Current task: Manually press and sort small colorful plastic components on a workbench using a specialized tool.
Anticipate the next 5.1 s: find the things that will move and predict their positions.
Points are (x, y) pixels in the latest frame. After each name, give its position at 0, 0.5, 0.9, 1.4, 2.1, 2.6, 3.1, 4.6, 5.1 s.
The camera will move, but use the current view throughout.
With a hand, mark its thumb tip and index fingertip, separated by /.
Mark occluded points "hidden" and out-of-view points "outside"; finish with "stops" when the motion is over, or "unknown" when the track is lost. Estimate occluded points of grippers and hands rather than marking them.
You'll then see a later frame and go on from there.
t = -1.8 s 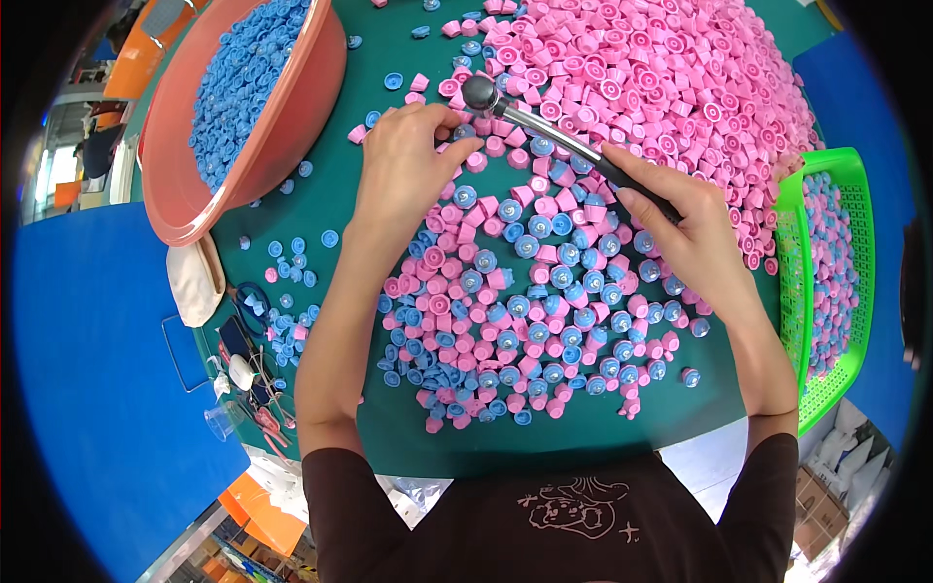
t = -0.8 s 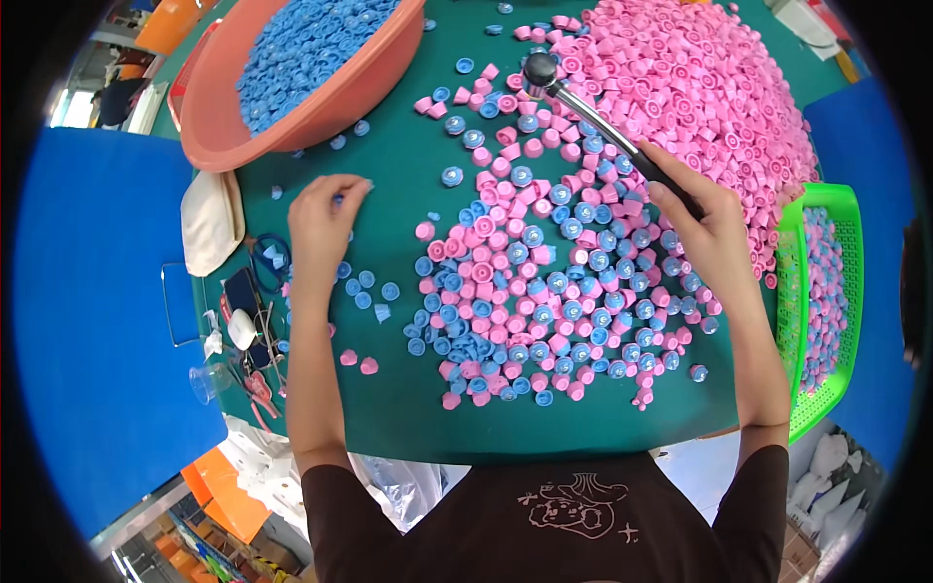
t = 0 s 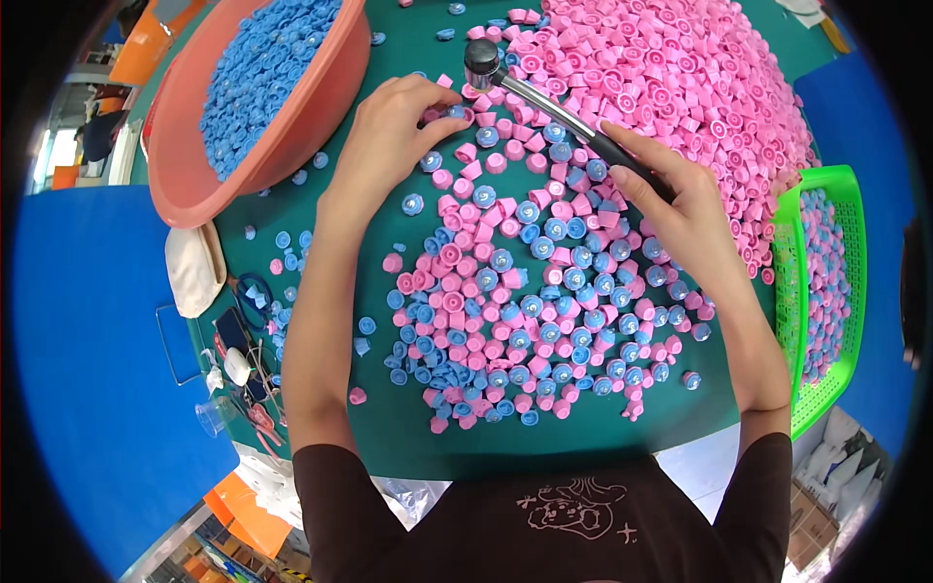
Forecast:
small mallet with metal shaft: (574, 125) (569, 130) (551, 114) (575, 143) (538, 179) (568, 144) (564, 151) (599, 175) (596, 191)
blue plastic cap: hidden hidden hidden (341, 231) (337, 241) (459, 146) (471, 142) (476, 140) hidden
blue plastic cap: hidden hidden hidden hidden hidden hidden hidden (383, 212) (484, 174)
left hand: (459, 125)/(450, 104) (466, 128)/(453, 102) (305, 217)/(294, 205) (351, 237)/(339, 230) (341, 250)/(326, 235) (458, 161)/(444, 140) (461, 151)/(444, 130) (391, 225)/(379, 202) (483, 187)/(470, 160)
right hand: (614, 178)/(606, 131) (609, 177)/(594, 128) (607, 174)/(585, 126) (626, 196)/(609, 146) (595, 215)/(568, 174) (618, 198)/(599, 151) (621, 210)/(598, 156) (645, 232)/(631, 182) (641, 243)/(624, 197)

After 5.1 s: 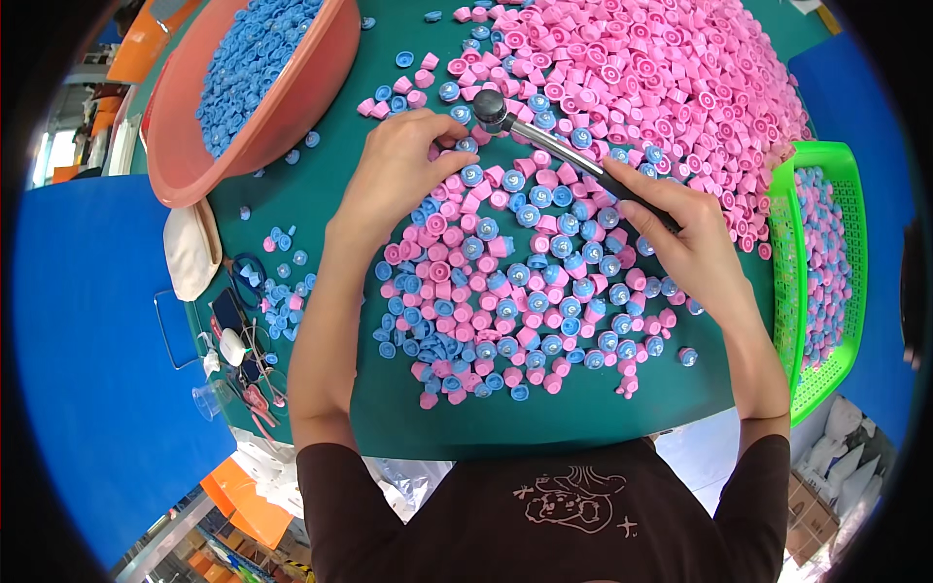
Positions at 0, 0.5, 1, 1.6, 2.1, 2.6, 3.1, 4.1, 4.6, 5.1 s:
small mallet with metal shaft: (580, 160) (541, 167) (516, 180) (512, 158) (536, 169) (505, 175) (593, 188) (623, 186) (635, 185) (600, 188)
blue plastic cap: hidden hidden (290, 255) (378, 191) (427, 164) (472, 173) (472, 173) (472, 173) hidden hidden
blue plastic cap: hidden hidden hidden hidden hidden hidden (317, 276) (330, 266) (526, 161) (527, 162)
left hand: (468, 160)/(455, 135) (312, 224)/(303, 212) (306, 256)/(288, 243) (391, 206)/(373, 182) (437, 174)/(421, 152) (328, 233)/(313, 218) (333, 278)/(320, 265) (333, 275)/(318, 262) (519, 170)/(505, 150) (423, 188)/(408, 174)
right hand: (628, 212)/(609, 165) (605, 216)/(574, 169) (584, 226)/(551, 179) (570, 205)/(537, 157) (594, 216)/(569, 167) (573, 218)/(537, 175) (658, 249)/(638, 198) (671, 243)/(659, 194) (675, 240)/(666, 191) (652, 249)/(638, 197)

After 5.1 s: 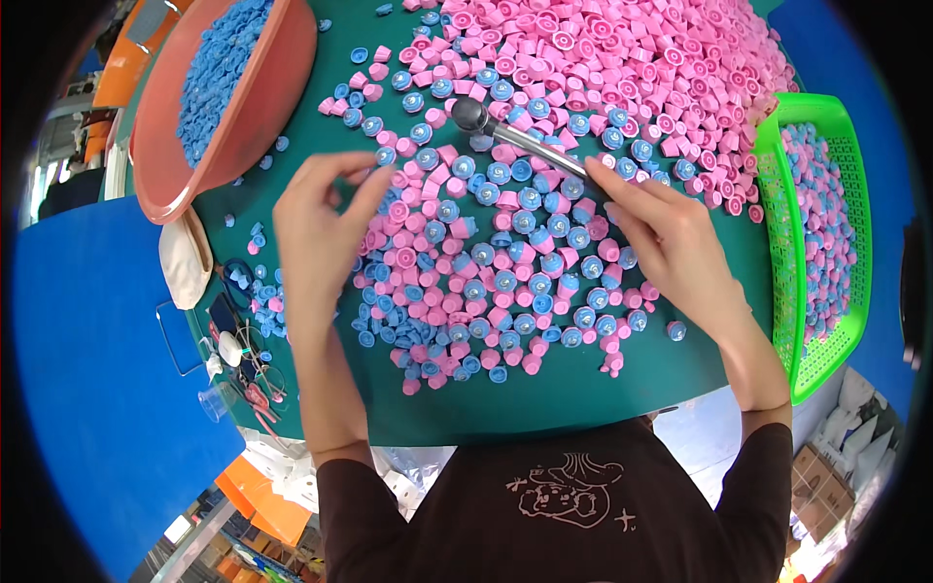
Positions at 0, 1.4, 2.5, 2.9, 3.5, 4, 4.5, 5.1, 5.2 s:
small mallet with metal shaft: (557, 159) (592, 120) (527, 158) (549, 153) (563, 142) (562, 153) (584, 132) (602, 112) (622, 122)
blue plastic cap: hidden (478, 115) (428, 158) (428, 158) hidden hidden hidden hidden hidden
blue plastic cap: hidden hidden (280, 281) (291, 273) (333, 197) (443, 139) stops
left hand: (379, 181)/(364, 169) (480, 123)/(469, 101) (286, 284)/(275, 277) (296, 275)/(288, 268) (346, 211)/(332, 194) (448, 151)/(431, 130) (265, 247)/(247, 237) (269, 232)/(255, 222) (270, 232)/(259, 228)
right hand: (621, 217)/(597, 163) (645, 178)/(629, 129) (598, 210)/(562, 158) (613, 203)/(584, 149) (620, 199)/(597, 147) (621, 207)/(600, 154) (635, 198)/(615, 143) (658, 196)/(644, 134) (674, 202)/(661, 139)

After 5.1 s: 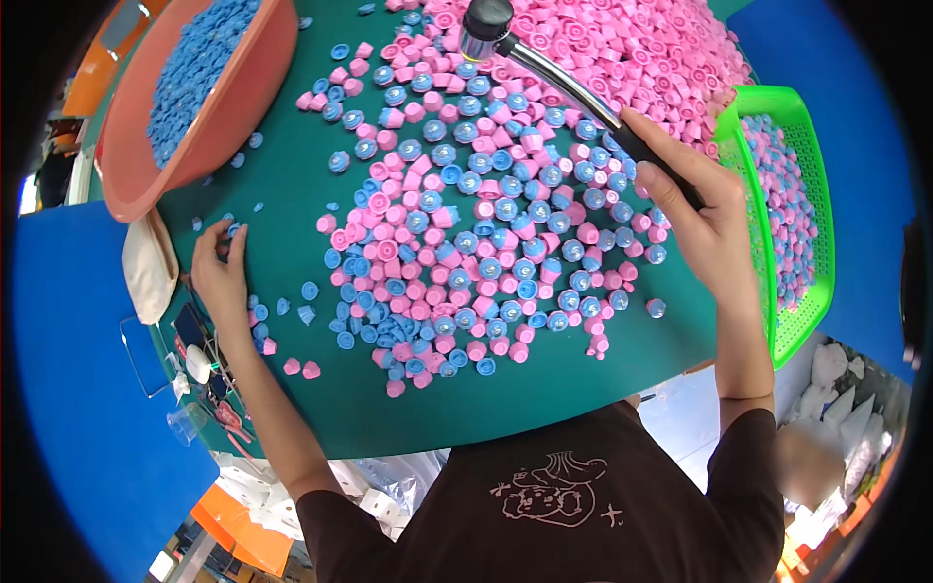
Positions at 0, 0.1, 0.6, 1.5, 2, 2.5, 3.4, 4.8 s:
small mallet with metal shaft: (589, 101) (606, 110) (494, 166) (535, 177) (502, 192) (464, 190) (535, 184) (531, 181)
blue plastic cap: (233, 229) (232, 223) (265, 244) (428, 171) hidden hidden hidden hidden
pink plastic cap: hidden hidden hidden (236, 263) (244, 267) (250, 270) (289, 217) (262, 259)
left hand: (241, 230)/(226, 220) (242, 231)/(230, 227) (268, 248)/(254, 243) (433, 182)/(422, 161) (312, 202)/(298, 191) (252, 269)/(240, 266) (301, 226)/(286, 213) (247, 243)/(231, 237)
right hand: (641, 175)/(626, 120) (655, 181)/(642, 125) (569, 205)/(531, 163) (593, 227)/(573, 177) (576, 236)/(546, 189) (549, 226)/(506, 187) (596, 234)/(574, 184) (591, 233)/(571, 184)

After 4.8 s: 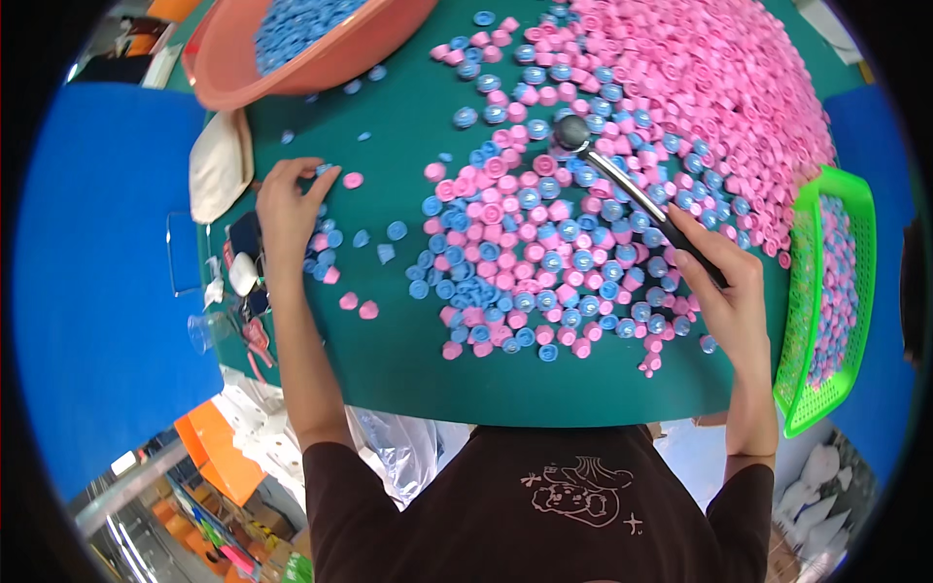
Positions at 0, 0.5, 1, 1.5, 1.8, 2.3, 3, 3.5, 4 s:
small mallet with metal shaft: (639, 194) (639, 201) (611, 201) (584, 192) (584, 191) (599, 197) (592, 189) (598, 163) (562, 198)
blue plastic cap: (324, 171) (543, 161) hidden hidden hidden hidden hidden hidden hidden
blue plastic cap: (360, 239) (360, 239) (360, 239) (360, 239) (356, 239) (367, 221) (492, 168) hidden hidden
left hand: (334, 171)/(318, 161) (542, 173)/(534, 147) (442, 160)/(425, 148) (373, 267)/(358, 251) (370, 246)/(355, 230) (381, 238)/(363, 212) (475, 189)/(464, 161) (328, 271)/(319, 263) (339, 259)/(327, 259)
right hand: (678, 257)/(673, 208) (677, 264)/(674, 212) (665, 266)/(652, 216) (641, 245)/(623, 196) (639, 248)/(622, 200) (648, 252)/(634, 203) (645, 254)/(634, 202) (650, 233)/(635, 183) (620, 251)/(598, 201)

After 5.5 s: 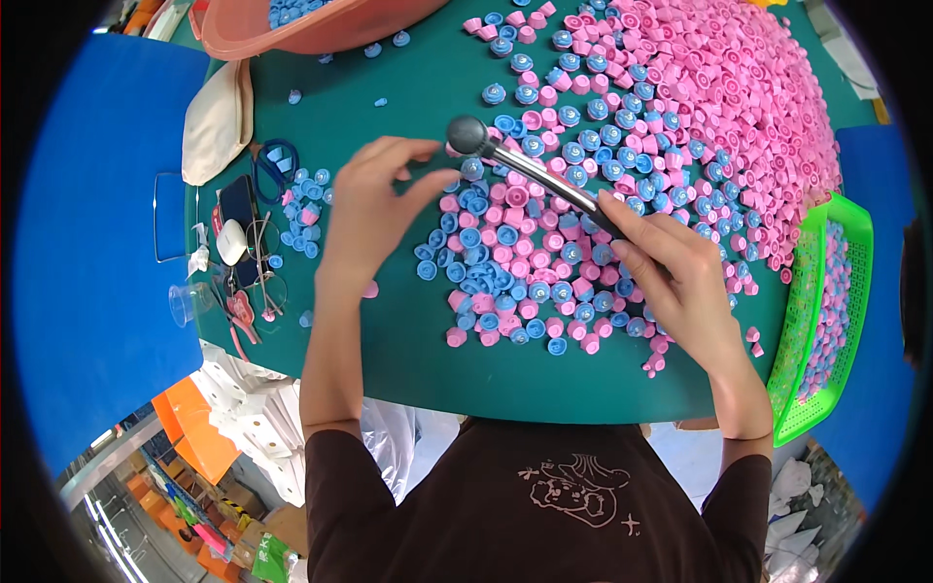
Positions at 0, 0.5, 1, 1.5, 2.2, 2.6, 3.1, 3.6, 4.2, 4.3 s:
small mallet with metal shaft: (554, 184) (604, 171) (567, 181) (592, 175) (580, 190) (530, 199) (620, 151) (621, 168) (650, 171) (643, 179)
blue plastic cap: hidden (333, 181) (335, 182) (467, 165) (466, 166) hidden hidden hidden hidden hidden
blue plastic cap: (395, 227) (395, 227) (395, 227) (395, 227) (395, 227) (395, 227) (395, 227) (391, 232) (385, 239) (378, 237)
left hand: (444, 180)/(431, 154) (344, 189)/(332, 169) (341, 189)/(329, 174) (466, 181)/(470, 158) (464, 179)/(462, 154) (362, 203)/(352, 183) (394, 203)/(386, 186) (418, 212)/(409, 201) (398, 247)/(395, 224) (391, 246)/(383, 224)
right hand: (618, 252)/(601, 199) (655, 235)/(639, 179) (638, 246)/(608, 194) (649, 241)/(633, 186) (637, 253)/(620, 203) (604, 258)/(574, 209) (668, 229)/(667, 175) (662, 239)/(659, 187) (667, 251)/(674, 210) (666, 255)/(672, 213)

